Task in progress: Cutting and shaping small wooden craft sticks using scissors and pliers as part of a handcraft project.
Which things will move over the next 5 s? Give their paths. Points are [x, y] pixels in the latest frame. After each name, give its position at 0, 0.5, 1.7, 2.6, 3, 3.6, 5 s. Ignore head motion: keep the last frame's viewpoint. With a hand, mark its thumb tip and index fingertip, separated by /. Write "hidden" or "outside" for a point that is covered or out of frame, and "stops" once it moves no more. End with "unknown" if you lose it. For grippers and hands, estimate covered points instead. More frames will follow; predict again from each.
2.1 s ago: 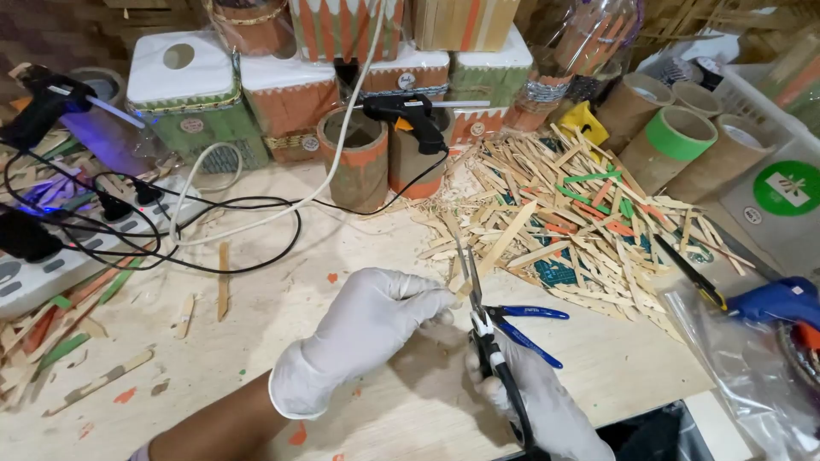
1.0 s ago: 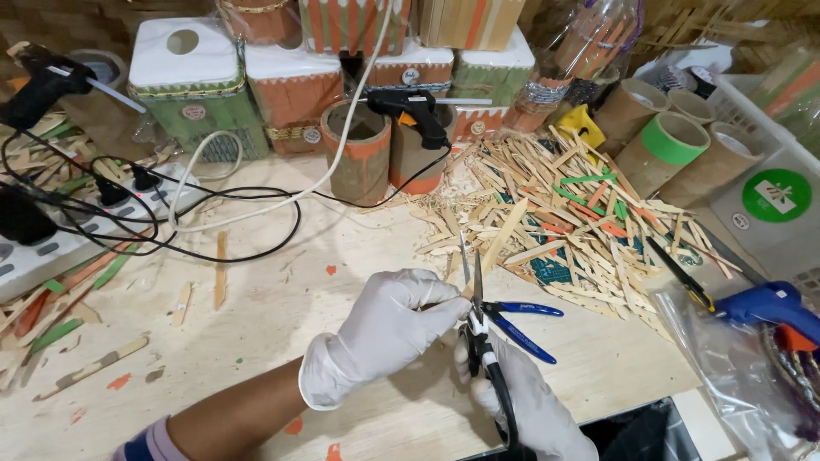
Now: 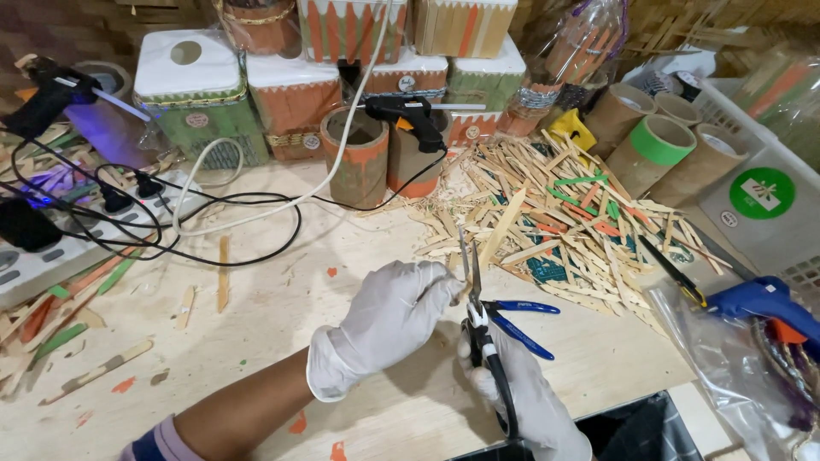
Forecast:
black and white scissors: [478, 318] [476, 324] [469, 331] [481, 332] [477, 327] [497, 320] [482, 332]
plain wooden craft stick: [496, 238] [497, 242] [481, 222] [498, 251] [494, 248] [499, 265] [489, 268]
left hand: [454, 282]/[445, 302] [459, 297]/[435, 320] [446, 285]/[422, 308] [458, 311]/[434, 335] [455, 308]/[435, 332] [451, 318]/[429, 336] [471, 304]/[457, 328]
right hand: [480, 370]/[460, 359] [480, 368]/[459, 359] [476, 384]/[444, 366] [480, 385]/[466, 381] [463, 367]/[465, 382] [503, 377]/[475, 370] [480, 380]/[468, 372]

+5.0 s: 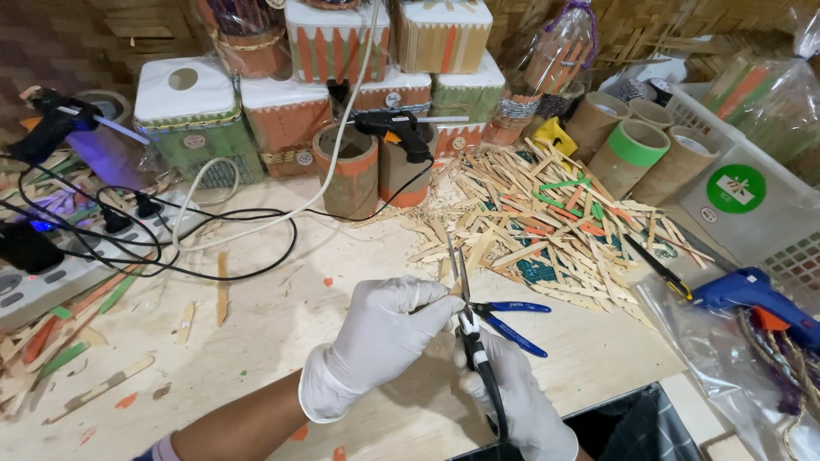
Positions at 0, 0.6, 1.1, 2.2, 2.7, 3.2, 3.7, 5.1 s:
black and white scissors: [469, 328] [464, 325] [467, 331] [479, 333] [480, 334] [478, 332] [478, 332] [494, 320]
plain wooden craft stick: [471, 266] [457, 273] [461, 252] [488, 269] [486, 273] [485, 271] [486, 276] [474, 297]
left hand: [457, 301]/[444, 324] [453, 300]/[436, 326] [444, 294]/[441, 318] [468, 311]/[464, 346] [466, 315]/[458, 329] [463, 314]/[462, 313] [464, 314]/[455, 334] [471, 342]/[456, 311]
right hand: [468, 372]/[459, 368] [462, 368]/[459, 373] [456, 385]/[446, 375] [472, 380]/[456, 365] [493, 384]/[463, 381] [491, 388]/[465, 376] [477, 371]/[465, 378] [486, 361]/[479, 364]

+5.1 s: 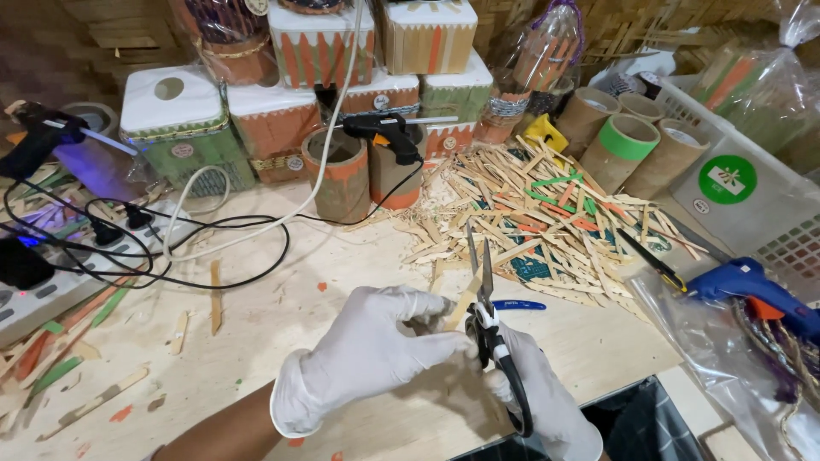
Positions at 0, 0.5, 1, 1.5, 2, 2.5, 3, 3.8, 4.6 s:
black and white scissors: [487, 320] [464, 327] [465, 326] [464, 326] [465, 326] [471, 329] [471, 324] [468, 325] [501, 311]
plain wooden craft stick: [466, 298] [429, 328] [431, 330] [432, 334] [433, 337] [435, 321] [434, 330] [432, 335] [417, 275]
left hand: [464, 344]/[449, 312] [444, 310]/[438, 317] [449, 312]/[444, 312] [447, 312]/[447, 316] [449, 311]/[446, 318] [445, 311]/[448, 301] [451, 315]/[452, 310] [447, 313]/[450, 313] [425, 273]/[418, 268]
right hand: [480, 362]/[474, 365] [484, 384]/[455, 371] [473, 376]/[454, 372] [467, 379]/[460, 372] [467, 382]/[464, 379] [475, 382]/[452, 368] [479, 378]/[460, 375] [473, 372]/[465, 375] [479, 359]/[463, 352]

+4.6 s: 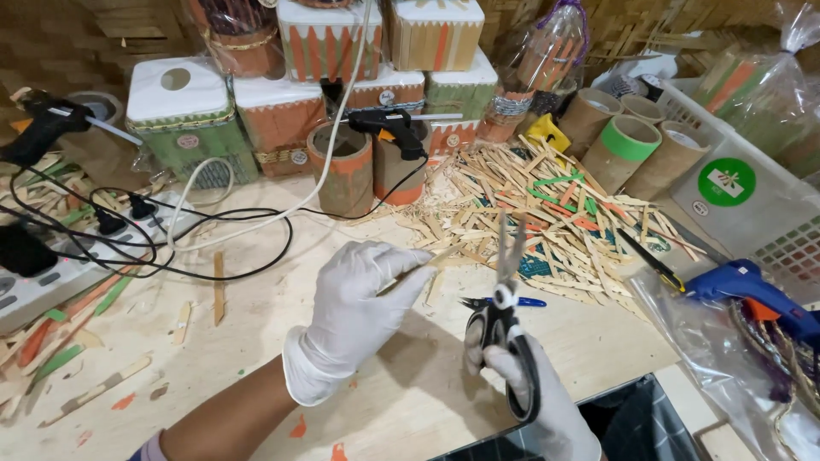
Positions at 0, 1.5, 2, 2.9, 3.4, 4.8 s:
black and white scissors: [505, 305] [547, 291] [544, 280] [565, 280] stops
plain wooden craft stick: [423, 268] [481, 276] [493, 304] [506, 313] stops
left hand: [430, 265]/[424, 261] [480, 334]/[477, 303] [466, 334]/[461, 340] [468, 336]/[473, 335] [453, 317]/[454, 332] [469, 332]/[469, 341]
right hand: [482, 351]/[466, 344] [489, 317]/[502, 312] [489, 307]/[491, 323] [510, 313]/[513, 317] [504, 318]/[519, 310] [504, 315]/[508, 313]

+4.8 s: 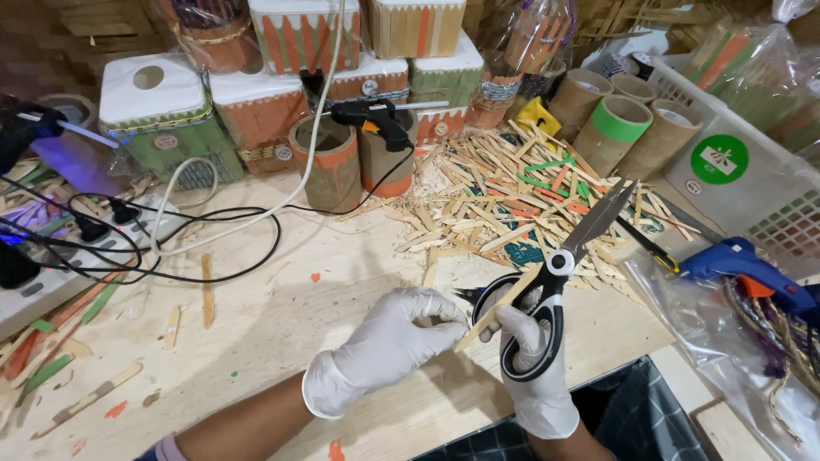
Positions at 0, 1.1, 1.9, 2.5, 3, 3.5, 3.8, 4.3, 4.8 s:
black and white scissors: [556, 269] [525, 242] [507, 249] [543, 231] [528, 237] [523, 235] [527, 231] [536, 229] [539, 231]
plain wooden craft stick: [497, 309] [484, 273] [414, 252] [422, 243] [423, 244] [423, 247] stops
left hand: [463, 328]/[464, 337] [463, 317]/[468, 311] [414, 279]/[411, 275] [412, 280]/[413, 279] [411, 282]/[413, 285] [411, 281]/[413, 284] [409, 283]/[410, 285] [405, 292]/[409, 302] [408, 291]/[411, 296]
right hand: [498, 308]/[503, 306] [482, 276]/[481, 292] [477, 243]/[504, 239] [515, 243]/[515, 233] [498, 250]/[503, 243] [494, 247]/[499, 240] [496, 249]/[503, 243] [519, 239]/[511, 245] [519, 240]/[515, 232]

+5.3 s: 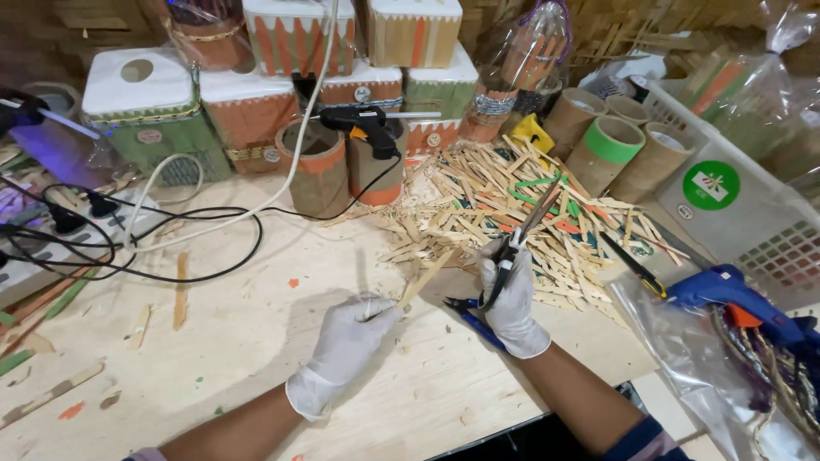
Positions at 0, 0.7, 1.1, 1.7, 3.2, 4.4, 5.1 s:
black and white scissors: [511, 248] [467, 273] [450, 323] [443, 341] [445, 353] [432, 348] [449, 352]
plain wooden craft stick: [427, 277] [395, 234] [419, 244] [448, 282] [446, 288] [438, 278] [443, 286]
left hand: [401, 312]/[403, 303] [385, 262]/[387, 256] [401, 295]/[404, 300] [423, 330]/[425, 334] [423, 334]/[415, 340] [418, 328]/[409, 342] [422, 335]/[420, 344]
right hand: [484, 257]/[488, 254] [452, 311]/[467, 312] [453, 376]/[462, 384] [449, 393]/[444, 396] [444, 398]/[429, 390] [414, 382]/[431, 393] [455, 387]/[434, 381]

